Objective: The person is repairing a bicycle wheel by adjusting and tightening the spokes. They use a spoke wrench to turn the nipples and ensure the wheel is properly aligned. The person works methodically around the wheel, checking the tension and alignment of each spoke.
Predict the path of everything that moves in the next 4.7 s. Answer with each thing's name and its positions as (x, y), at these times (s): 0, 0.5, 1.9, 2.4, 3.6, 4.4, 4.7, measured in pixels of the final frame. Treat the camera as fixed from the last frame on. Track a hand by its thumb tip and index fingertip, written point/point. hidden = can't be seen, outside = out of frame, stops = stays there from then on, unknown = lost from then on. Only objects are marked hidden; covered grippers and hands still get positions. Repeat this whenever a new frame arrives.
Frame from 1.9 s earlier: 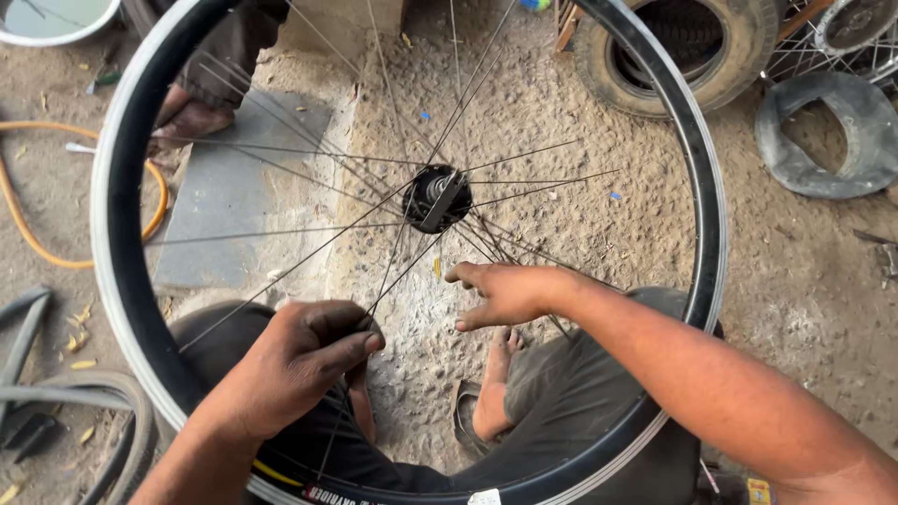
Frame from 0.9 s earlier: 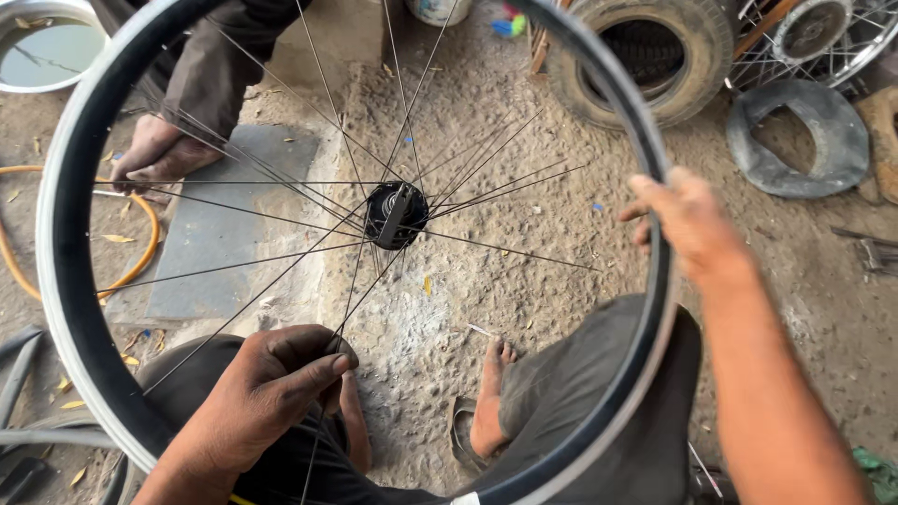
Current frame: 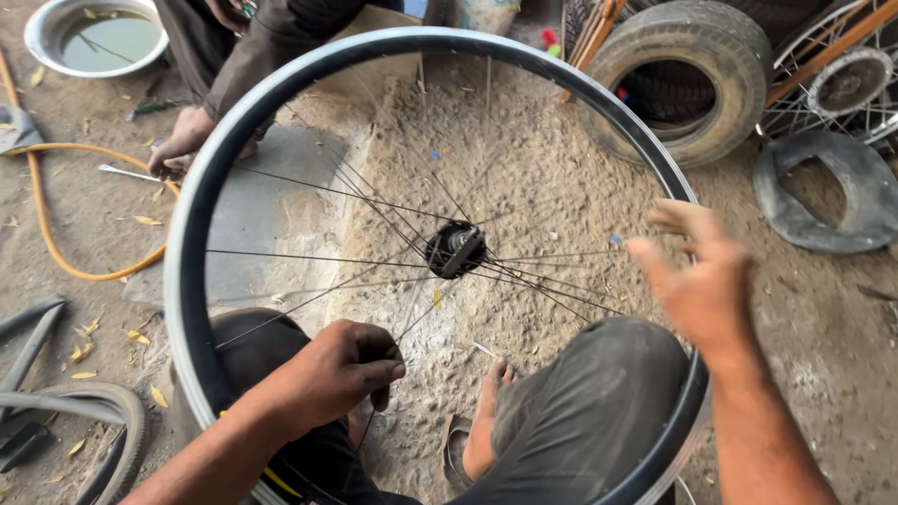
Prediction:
black and silver spoked bicycle wheel: (455, 250) (444, 247) (446, 253) (447, 252) (433, 249) (420, 263) (436, 243)
left hand: (401, 372)/(390, 385) (395, 374)/(387, 385) (392, 377)/(386, 387) (390, 375)/(384, 382) (386, 372)/(373, 378) (395, 375)/(378, 378) (386, 391)/(369, 398)
right hand: (633, 245)/(661, 204) (439, 286)/(439, 202) (424, 268)/(446, 234) (427, 279)/(445, 235) (457, 266)/(474, 241) unknown

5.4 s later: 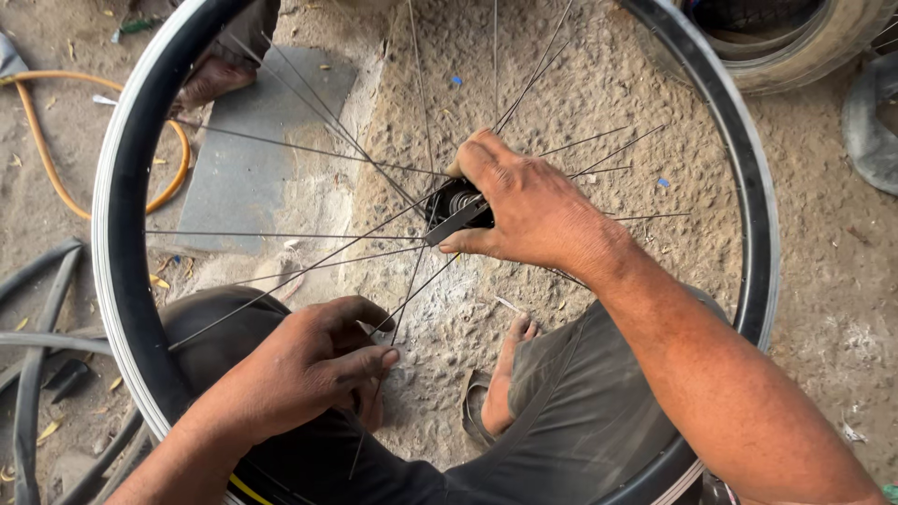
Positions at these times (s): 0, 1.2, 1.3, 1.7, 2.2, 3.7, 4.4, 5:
black and silver spoked bicycle wheel: (457, 213) (460, 237) (459, 237) (460, 238) (457, 239) (461, 233) (457, 243) (453, 242)
left hand: (400, 347)/(392, 332) (395, 14)/outside (395, 17)/outside (380, 12)/outside outside (417, 52)/outside (425, 110)/(385, 97) (445, 103)/(394, 112)
right hand: (443, 250)/(463, 175) (452, 273)/(462, 194) (453, 274)/(460, 193) (455, 275)/(461, 200) (450, 274)/(458, 195) (457, 282)/(462, 200) (453, 289)/(461, 200) (454, 291)/(452, 189)

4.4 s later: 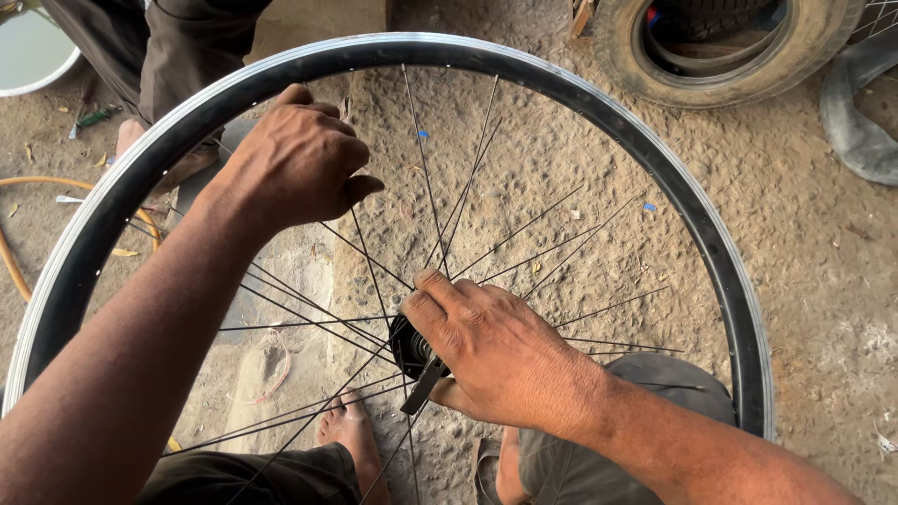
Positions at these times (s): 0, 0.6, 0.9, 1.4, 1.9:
left hand: (374, 194)/(328, 189) (393, 186)/(339, 204) (389, 186)/(343, 197) (384, 194)/(341, 199) (379, 196)/(348, 194)

